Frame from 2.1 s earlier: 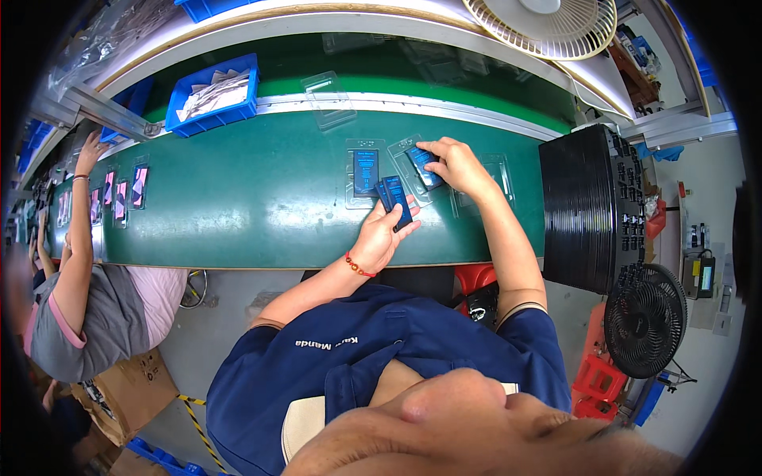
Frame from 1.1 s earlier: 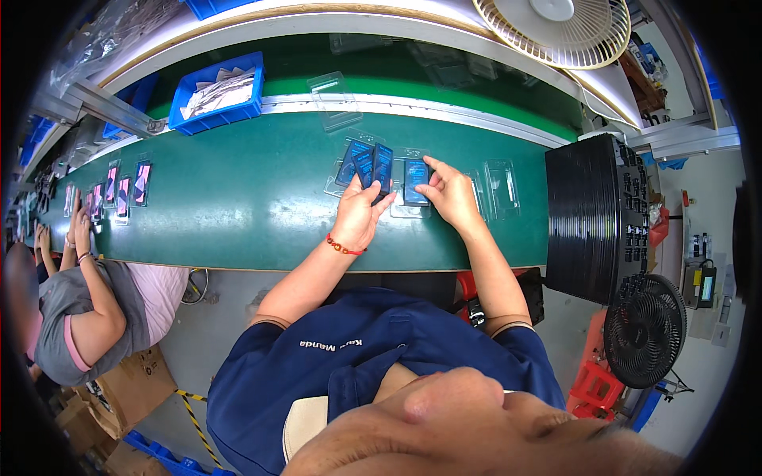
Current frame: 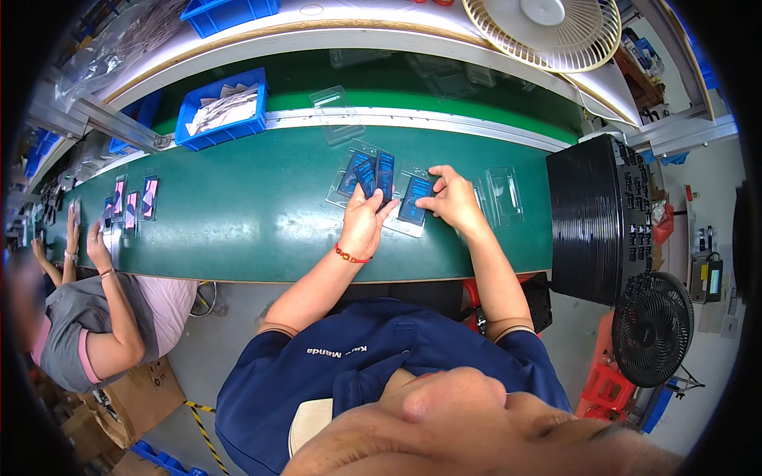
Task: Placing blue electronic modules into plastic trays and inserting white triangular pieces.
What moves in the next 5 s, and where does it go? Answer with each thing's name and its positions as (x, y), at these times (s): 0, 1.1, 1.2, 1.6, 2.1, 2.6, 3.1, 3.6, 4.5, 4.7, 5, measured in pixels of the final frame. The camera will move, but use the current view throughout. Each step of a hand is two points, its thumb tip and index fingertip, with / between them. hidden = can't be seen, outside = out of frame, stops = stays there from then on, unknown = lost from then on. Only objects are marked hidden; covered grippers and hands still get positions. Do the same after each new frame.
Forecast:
blue electronic module: (416, 200) (414, 199) (329, 215) stops
blue electronic module: (383, 176) (387, 178) (408, 183) (487, 210) (472, 214) (482, 213) (471, 204) (446, 187) (371, 191) stops
blue electronic module: (366, 178) (363, 181) (376, 186) (432, 214) (434, 210) (514, 189) (489, 202) (477, 198) hidden hidden hidden
clear plastic tray: (413, 202) (413, 205) (324, 223) stops
clear plastic tray: (477, 201) (477, 201) (477, 201) (477, 201) (477, 201) (484, 219) (474, 208) (448, 190) (367, 197) stops
clear plastic tray: (505, 195) (505, 195) (505, 195) (505, 195) (505, 195) (505, 195) (505, 195) (486, 204) (404, 186) stops
left hand: (379, 190)/(379, 173) (378, 189)/(379, 173) (392, 196)/(394, 180) (439, 223)/(440, 202) (443, 221)/(442, 199) (474, 254)/(482, 208) (468, 244)/(475, 211) (442, 226)/(449, 188) (247, 126)/(242, 116) (230, 104)/(232, 102) (215, 96)/(214, 95)
right hand: (417, 208)/(430, 184) (412, 212)/(427, 183) (422, 198)/(431, 181) (482, 204)/(484, 198) (468, 215)/(473, 208) (511, 191)/(515, 189) (494, 209)/(494, 190) (464, 215)/(485, 186) (387, 230)/(390, 191) stops

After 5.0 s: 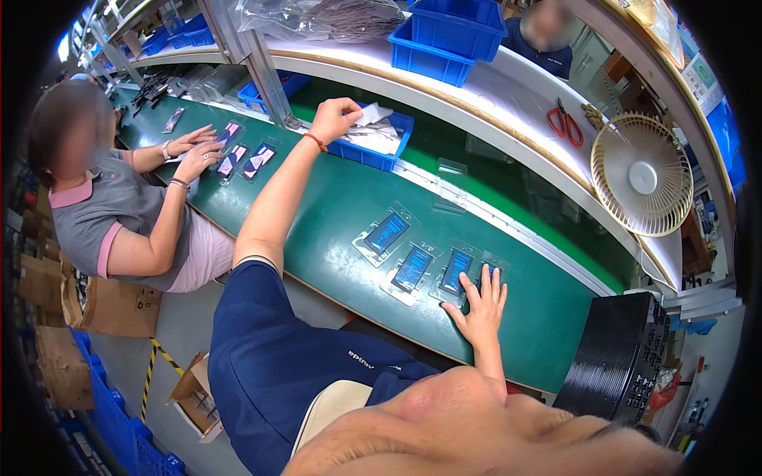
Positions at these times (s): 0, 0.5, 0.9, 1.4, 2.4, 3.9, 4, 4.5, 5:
blue electronic module: (386, 233) (386, 233) (386, 233) (386, 233) (386, 233) (386, 233) (386, 233) (386, 233) (300, 194)
blue electronic module: (412, 269) (412, 269) (412, 269) (412, 269) (412, 269) (412, 269) (412, 269) (412, 269) (397, 257)
blue electronic module: (456, 271) (456, 271) (456, 271) (456, 271) (456, 271) (456, 271) (456, 271) (456, 271) (435, 268)
blue electronic module: hidden (487, 277) (487, 277) (487, 277) (487, 277) (487, 277) (487, 277) (487, 281) (470, 280)
clear plastic tray: (385, 236) (385, 236) (385, 236) (385, 236) (385, 236) (385, 236) (385, 236) (385, 236) (361, 234)
clear plastic tray: (411, 271) (411, 271) (411, 271) (411, 271) (411, 271) (411, 271) (411, 271) (411, 271) (398, 261)
clear plastic tray: (455, 274) (455, 274) (455, 274) (455, 274) (455, 274) (455, 274) (455, 274) (455, 274) (434, 273)
clear plastic tray: (493, 269) (493, 269) (493, 269) (493, 269) (493, 269) (493, 269) (493, 269) (492, 282) (472, 281)
bunch of white triangular pieces: (371, 115) (392, 204) (378, 225) (353, 226) (353, 224) (438, 258) (423, 224) hidden hidden
white triangular piece: hidden hidden hidden (390, 217) (399, 216) (399, 216) (399, 216) (399, 216) (369, 221)
white triangular piece: hidden hidden hidden (382, 230) (412, 264) (412, 264) (412, 264) (412, 264) (396, 252)
white triangular piece: hidden hidden hidden hidden hidden (458, 270) (459, 271) (459, 271) (437, 270)
white triangular piece: hidden hidden hidden hidden hidden (471, 266) (495, 270) hidden hidden
left hand: (359, 116)/(358, 115) (378, 196)/(381, 192) (371, 222)/(377, 213) (351, 223)/(355, 216) (359, 224)/(358, 213) (444, 264)/(448, 254) (428, 228)/(431, 221) (404, 211)/(409, 179) (396, 265)/(382, 231)
right hand: (444, 306)/(463, 276) (417, 218)/(426, 204) (406, 216)/(407, 217) (391, 219)/(397, 214) (553, 463)/(539, 469) (478, 271)/(478, 271) (500, 273)/(502, 274) (465, 307)/(485, 281) (425, 319)/(439, 278)

